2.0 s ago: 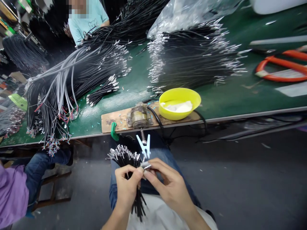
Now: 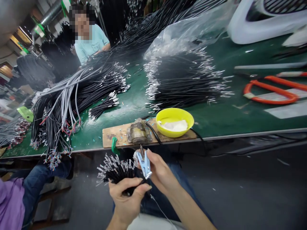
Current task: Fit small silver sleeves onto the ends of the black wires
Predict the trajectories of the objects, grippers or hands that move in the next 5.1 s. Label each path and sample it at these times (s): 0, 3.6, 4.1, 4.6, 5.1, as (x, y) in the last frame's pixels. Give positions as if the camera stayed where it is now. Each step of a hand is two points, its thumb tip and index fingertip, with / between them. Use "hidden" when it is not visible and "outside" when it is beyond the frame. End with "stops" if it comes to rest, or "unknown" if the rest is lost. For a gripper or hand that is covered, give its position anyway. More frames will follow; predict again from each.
bundle of short black wires with silver tips: (123, 176) (138, 195) (135, 203) (133, 199) (132, 193)
left hand: (147, 183)/(146, 184) (148, 200)/(154, 200) (152, 208)/(151, 209) (148, 200)/(150, 215) (147, 196)/(150, 209)
right hand: (144, 149)/(136, 158) (154, 205)/(153, 203) (150, 198)/(154, 215) (154, 195)/(149, 195) (150, 190)/(150, 198)

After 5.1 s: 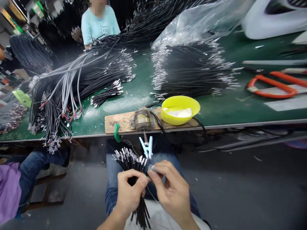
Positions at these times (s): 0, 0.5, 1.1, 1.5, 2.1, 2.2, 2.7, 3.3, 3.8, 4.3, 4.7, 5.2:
bundle of short black wires with silver tips: (133, 172) (128, 163) (128, 157) (127, 162) (130, 172) (130, 173) (130, 176) (128, 176) (122, 181) (111, 182) (123, 183) (124, 183)
left hand: (148, 174)/(147, 186) (150, 175)/(149, 177) (149, 163)/(148, 166) (148, 171)/(147, 175) (139, 173)/(141, 185) (139, 174)/(141, 186) (139, 175)/(141, 187) (139, 170)/(139, 185) (116, 159)/(120, 167) (100, 160)/(107, 163) (129, 175)/(130, 177) (142, 190)/(144, 184)
right hand: (150, 169)/(150, 177) (153, 147)/(151, 159) (145, 136)/(143, 146) (156, 144)/(152, 156) (146, 171)/(146, 178) (145, 172)/(145, 179) (144, 172)/(147, 182) (141, 172)/(141, 181) (133, 179)/(132, 184) (141, 196)/(138, 191) (132, 212)/(122, 186) (128, 192)/(125, 194)

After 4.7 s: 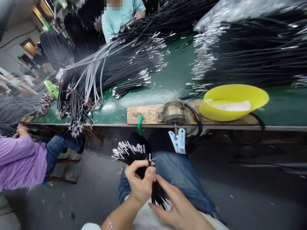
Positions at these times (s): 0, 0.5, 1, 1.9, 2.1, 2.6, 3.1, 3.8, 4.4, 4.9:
bundle of short black wires with silver tips: (143, 171) (143, 172) (142, 165) (131, 158) (134, 166) (140, 177) (149, 179) (150, 175) (145, 172) (146, 167)
left hand: (151, 164)/(151, 166) (166, 179)/(168, 175) (159, 169)/(162, 166) (135, 161)/(142, 156) (139, 172)/(148, 168) (146, 188)/(160, 188) (136, 182)/(145, 182) (133, 177)/(145, 182) (134, 168)/(138, 167) (137, 174)/(146, 173)
right hand: (150, 198)/(141, 174) (146, 181)/(142, 182) (145, 178)/(141, 183) (130, 172)/(131, 174) (132, 177)/(132, 176) (140, 186)/(144, 197) (143, 186)/(142, 188) (142, 182)/(143, 191) (139, 180)/(137, 186) (138, 180)/(142, 188)

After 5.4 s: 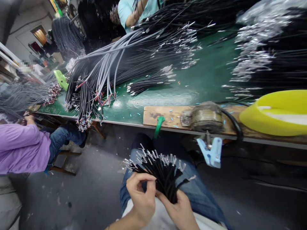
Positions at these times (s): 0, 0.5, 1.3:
left hand: (148, 178)/(156, 181) (151, 178)/(151, 183) (161, 175)/(154, 174)
right hand: (153, 185)/(151, 190) (150, 186)/(150, 189) (154, 181)/(160, 193)

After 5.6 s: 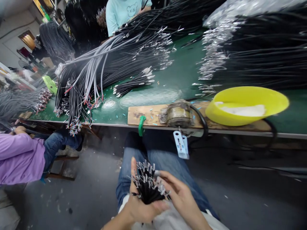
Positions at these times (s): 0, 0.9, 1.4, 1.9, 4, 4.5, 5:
bundle of short black wires with silver tips: (149, 187) (149, 212) (147, 222) (152, 208) (148, 168) (141, 167) (150, 177)
left hand: (165, 207)/(148, 169) outside/(141, 173) outside outside/(165, 203) unknown
right hand: (155, 177)/(150, 176) (161, 207)/(146, 191) (163, 213)/(152, 201) (164, 215)/(164, 223) (164, 172)/(155, 174) (147, 193)/(139, 174) (150, 200)/(141, 182)

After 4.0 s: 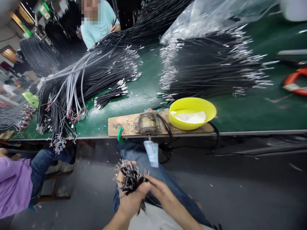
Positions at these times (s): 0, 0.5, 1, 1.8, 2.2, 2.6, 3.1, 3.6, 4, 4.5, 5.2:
bundle of short black wires with silver tips: (131, 180) (124, 180) (133, 190) (135, 189) (137, 190) (137, 188) (133, 194) (130, 195) (127, 195) (135, 196) (129, 193)
right hand: (144, 183)/(139, 185) (132, 208)/(125, 188) (136, 215)/(129, 195) (130, 207)/(126, 180) (130, 204)/(126, 178) (132, 202)/(128, 181) (142, 207)/(140, 203) (143, 187)/(152, 199) (153, 180)/(158, 195) (150, 179)/(152, 187) (153, 186)/(146, 177)

